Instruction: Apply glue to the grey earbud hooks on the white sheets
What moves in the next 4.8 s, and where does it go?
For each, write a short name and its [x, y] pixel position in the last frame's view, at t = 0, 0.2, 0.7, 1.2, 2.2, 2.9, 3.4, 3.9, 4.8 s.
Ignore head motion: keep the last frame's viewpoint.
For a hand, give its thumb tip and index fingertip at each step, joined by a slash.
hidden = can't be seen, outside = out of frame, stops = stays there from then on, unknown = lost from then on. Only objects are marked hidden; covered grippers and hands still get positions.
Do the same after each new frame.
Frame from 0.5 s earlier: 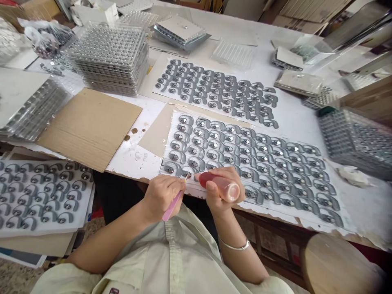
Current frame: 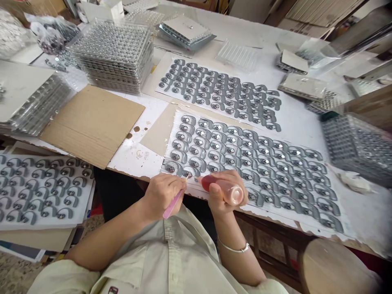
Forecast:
pink applicator stick: [175, 200] [174, 200] [173, 195] [167, 182] stops
red glue squeeze bottle: [222, 188] [220, 188] [222, 190] [227, 205] [221, 202] stops
left hand: [184, 186]/[187, 189] [184, 185]/[188, 188] [183, 185]/[185, 189] [181, 181]/[182, 182] stops
right hand: [209, 183]/[214, 179] [206, 181]/[213, 177] [210, 186]/[215, 180] [216, 202]/[222, 190] [208, 198]/[214, 189] [208, 198]/[214, 191] [207, 197]/[212, 187] [206, 198]/[211, 187] [207, 199]/[213, 191]

